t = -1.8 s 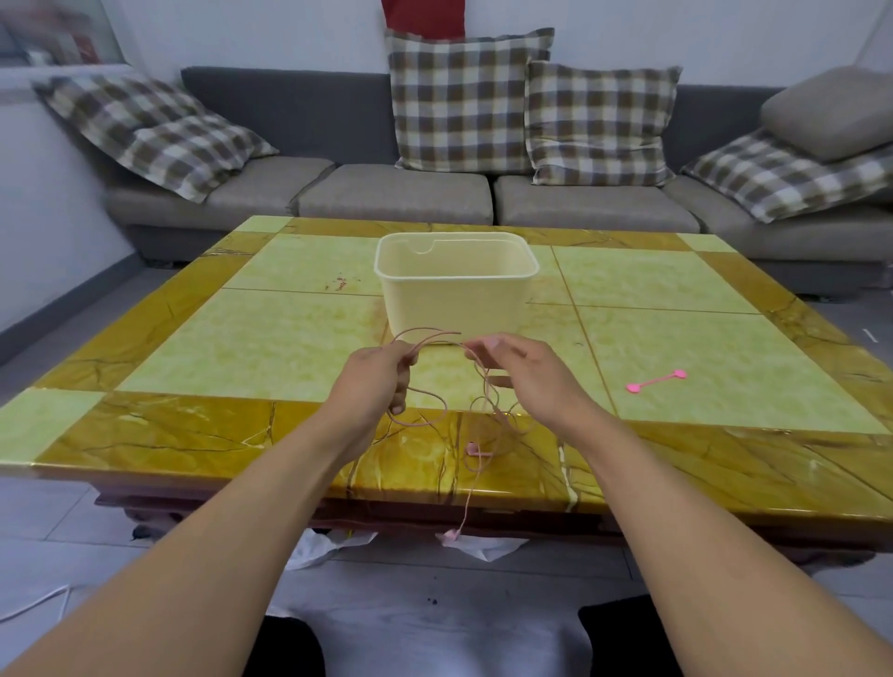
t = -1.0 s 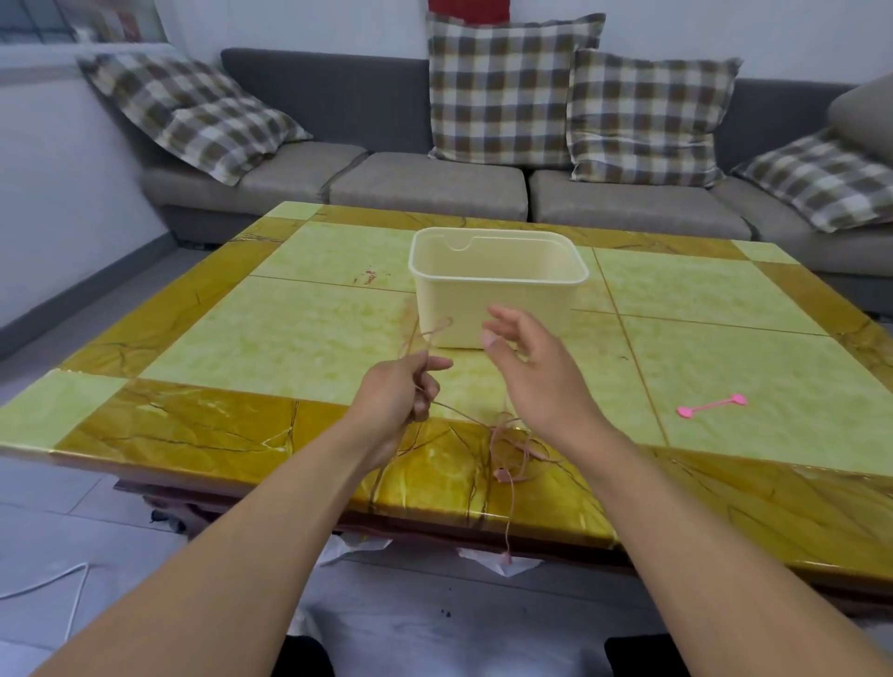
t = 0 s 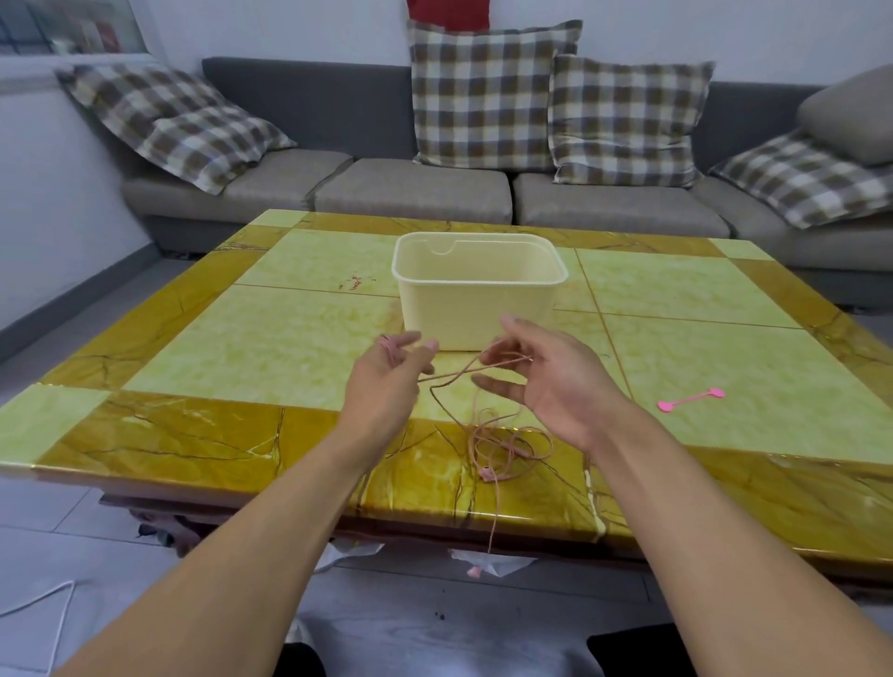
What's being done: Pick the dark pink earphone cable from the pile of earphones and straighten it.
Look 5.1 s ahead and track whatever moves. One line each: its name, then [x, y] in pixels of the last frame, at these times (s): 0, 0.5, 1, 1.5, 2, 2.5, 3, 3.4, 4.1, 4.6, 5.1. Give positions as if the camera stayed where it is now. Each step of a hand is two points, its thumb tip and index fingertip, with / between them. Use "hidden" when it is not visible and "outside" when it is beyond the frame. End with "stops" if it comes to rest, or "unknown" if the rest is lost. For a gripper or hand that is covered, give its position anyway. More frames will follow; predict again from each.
dark pink earphone cable: [481, 426] [496, 443] [442, 390] [478, 422] [515, 466] [485, 439] [464, 396] [457, 417] [448, 376] [462, 421] [459, 377]
left hand: [428, 335]/[426, 347] [471, 383]/[429, 420] [424, 322]/[442, 307] [447, 376]/[467, 359] [494, 359]/[517, 382] [449, 381]/[472, 375] [460, 332]/[500, 325] [452, 350]/[460, 368] [439, 332]/[457, 314] [476, 358]/[507, 441] [460, 330]/[490, 318]
right hand: [497, 321]/[493, 346] [497, 360]/[522, 360] [467, 416]/[435, 429] [514, 360]/[509, 384] [492, 378]/[482, 401] [491, 391]/[475, 410] [479, 400]/[462, 406] [470, 420]/[456, 444] [461, 430]/[438, 437] [515, 368]/[516, 398] [467, 415]/[449, 443]

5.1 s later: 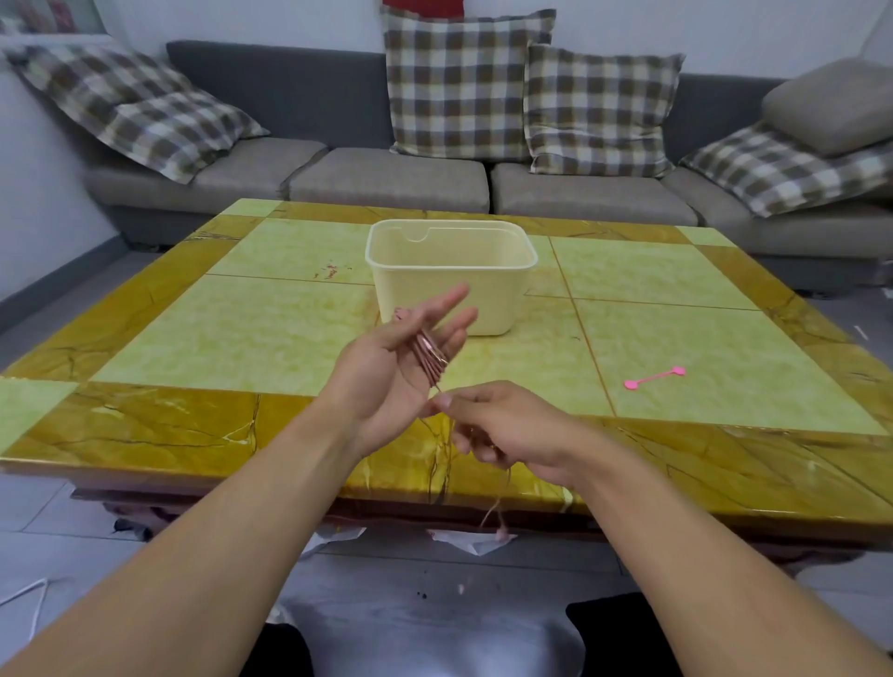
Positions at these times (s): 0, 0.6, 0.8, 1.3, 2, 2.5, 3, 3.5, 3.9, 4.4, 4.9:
dark pink earphone cable: [430, 357] [348, 320] [344, 301] [374, 319] [395, 352] [363, 341] [416, 359] [420, 365] [425, 373] [419, 363] [415, 366]
left hand: [429, 311]/[459, 300] [359, 312]/[372, 282] [364, 295]/[358, 253] [395, 320]/[373, 279] [441, 365]/[431, 384] [398, 343]/[388, 365] [444, 362]/[450, 389] [445, 360]/[454, 379] [457, 377]/[459, 391] [444, 358]/[455, 374] [436, 366]/[446, 378]
right hand: [438, 393]/[422, 420] [462, 419]/[447, 449] [462, 418]/[447, 386] [439, 389]/[429, 398] [488, 352]/[470, 350] [475, 377]/[474, 406] [469, 371]/[469, 361] [473, 368]/[470, 372] [473, 369]/[472, 371] [474, 358]/[498, 353] [470, 370]/[471, 381]

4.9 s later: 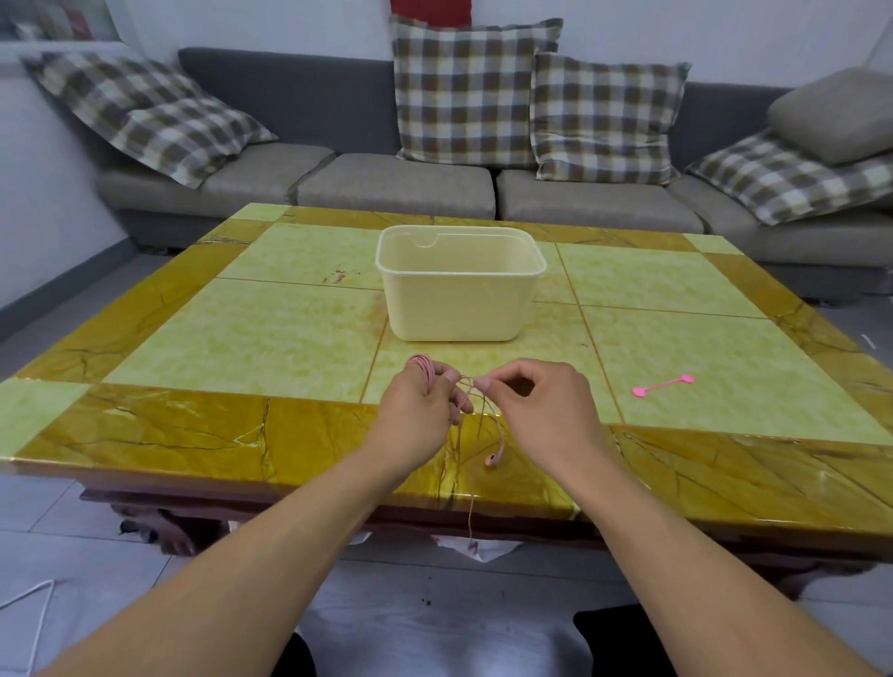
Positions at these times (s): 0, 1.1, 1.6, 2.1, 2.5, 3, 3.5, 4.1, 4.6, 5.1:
dark pink earphone cable: [426, 371] [445, 373] [431, 378] [425, 364] [429, 374] [429, 367] [409, 363] [423, 360] [445, 405] [432, 361]
left hand: [447, 371]/[456, 383] [473, 373]/[482, 396] [457, 379]/[461, 400] [449, 363]/[454, 381] [453, 370]/[462, 393] [455, 361]/[471, 388] [440, 359]/[443, 378] [464, 364]/[450, 391] [477, 373]/[442, 424] [425, 316]/[468, 314]
right hand: [480, 376]/[482, 386] [470, 372]/[509, 397] [487, 353]/[480, 372] [460, 385]/[481, 397] [484, 363]/[485, 377] [470, 371]/[475, 385] [534, 348]/[535, 352] [454, 412]/[472, 442] [519, 344]/[520, 377] [442, 424]/[422, 431]

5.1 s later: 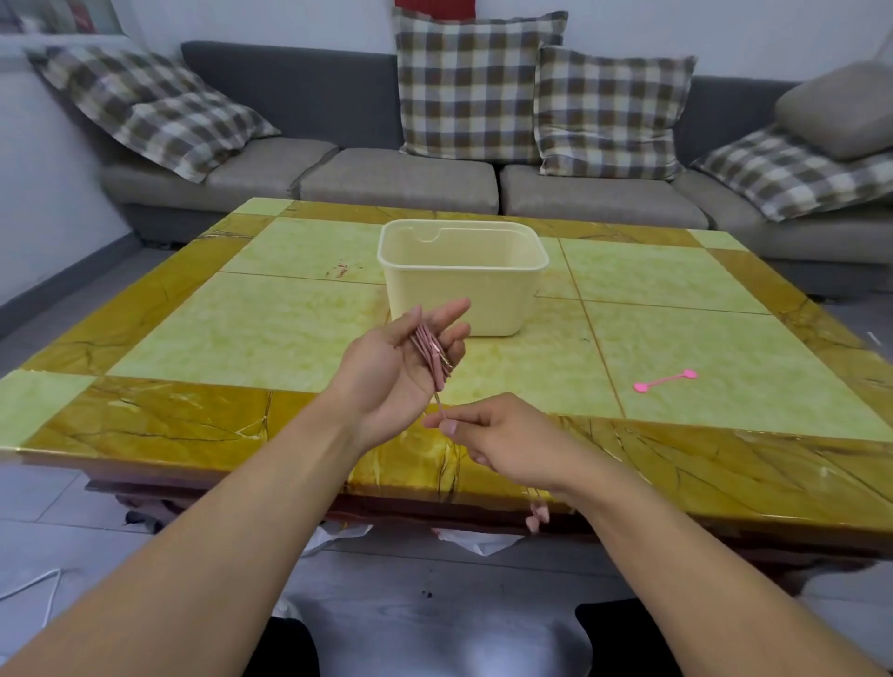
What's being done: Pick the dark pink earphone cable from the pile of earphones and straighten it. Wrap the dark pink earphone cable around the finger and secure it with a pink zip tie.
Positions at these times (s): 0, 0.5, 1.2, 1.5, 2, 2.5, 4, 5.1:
dark pink earphone cable: [433, 355] [443, 416] [464, 406] [467, 421] [456, 437] [457, 444] [491, 416] [529, 410]
left hand: [425, 310]/[469, 309] [468, 365]/[485, 424] [487, 373]/[456, 416] [485, 369]/[455, 440] [489, 368]/[451, 471] [484, 363]/[462, 481] [502, 354]/[485, 434] [514, 387]/[518, 430]
right hand: [442, 418]/[422, 425] [479, 382]/[479, 399] [490, 394]/[474, 384] [494, 424]/[487, 407] [486, 444]/[475, 413] [491, 450]/[477, 427] [505, 403]/[494, 392] [607, 394]/[584, 374]

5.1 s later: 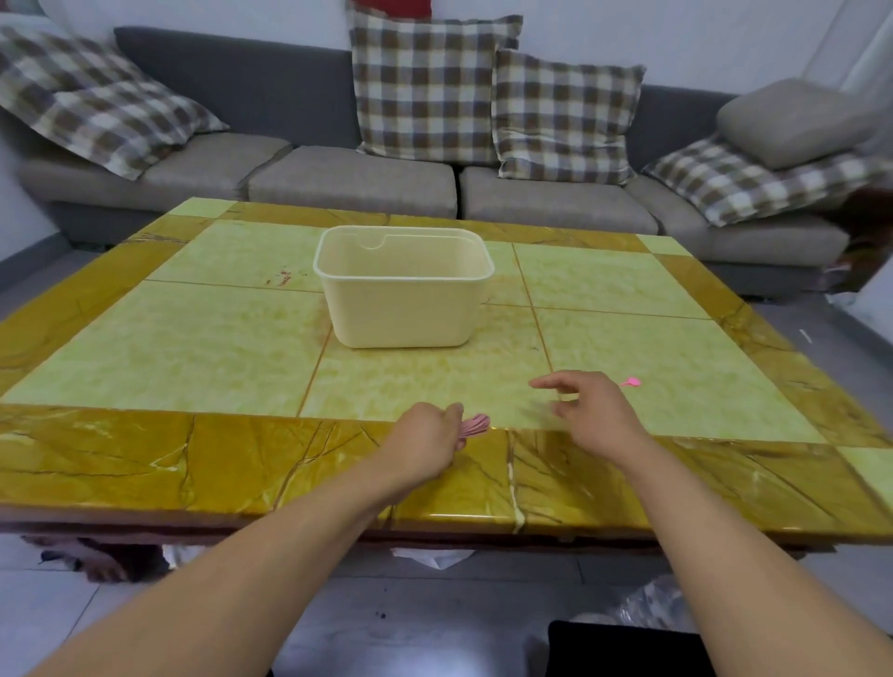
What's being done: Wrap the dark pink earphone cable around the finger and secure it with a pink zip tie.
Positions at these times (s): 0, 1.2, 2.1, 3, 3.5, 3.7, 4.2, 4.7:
dark pink earphone cable: [472, 426] [425, 410] [421, 370] [443, 423] [449, 446] [430, 432] [438, 389] [441, 374]
pink zip tie: [629, 382] [414, 381] [412, 378] [461, 399] [454, 426] [422, 420] [431, 375] [429, 369]
left hand: [457, 402]/[460, 447] [397, 364]/[443, 407] [400, 330]/[443, 369] [448, 377]/[432, 433] [439, 417]/[437, 451] [433, 410]/[427, 437] [430, 366]/[457, 376] [430, 354]/[453, 359]
right hand: [554, 404]/[530, 385] [427, 371]/[423, 376] [429, 388]/[428, 371] [432, 406]/[456, 394] [449, 439]/[451, 429] [439, 409]/[425, 405] [438, 378]/[443, 365] [452, 382]/[449, 358]

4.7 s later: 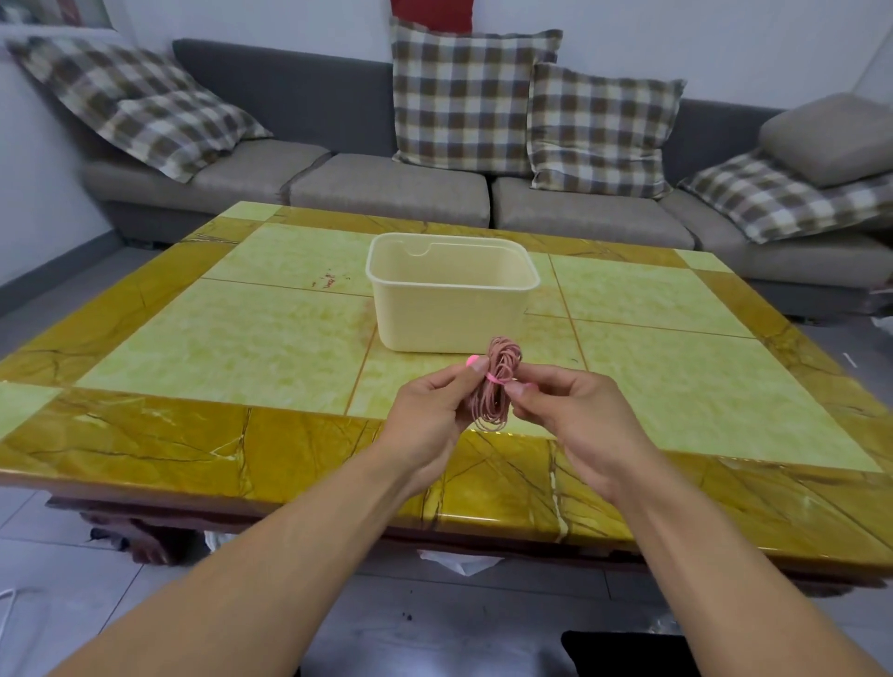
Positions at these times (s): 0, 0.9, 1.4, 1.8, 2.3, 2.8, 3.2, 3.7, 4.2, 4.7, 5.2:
dark pink earphone cable: [494, 382] [465, 451] [470, 429] [476, 429] [475, 426] [493, 441] [482, 440] [478, 412] [480, 415] [482, 415] [470, 407]
pink zip tie: [493, 377] [472, 431] [477, 406] [483, 407] [475, 410] [484, 421] [478, 425] [489, 395] [480, 401] [494, 404] [484, 402]
left hand: [484, 363]/[505, 368] [485, 432]/[494, 447] [478, 412]/[489, 420] [477, 415]/[490, 410] [469, 416]/[472, 413] [471, 426]/[494, 424] [467, 426]/[458, 408] [474, 408]/[468, 405] [479, 382]/[481, 405] [481, 397]/[492, 417] [474, 392]/[487, 406]
right hand: [505, 390]/[502, 367] [488, 464]/[471, 460] [491, 412]/[478, 399] [482, 411]/[492, 400] [484, 419]/[472, 405] [489, 425]/[487, 419] [477, 432]/[477, 427] [488, 391]/[490, 396] [485, 394]/[484, 404] [492, 406]/[488, 411] [485, 408]/[486, 405]

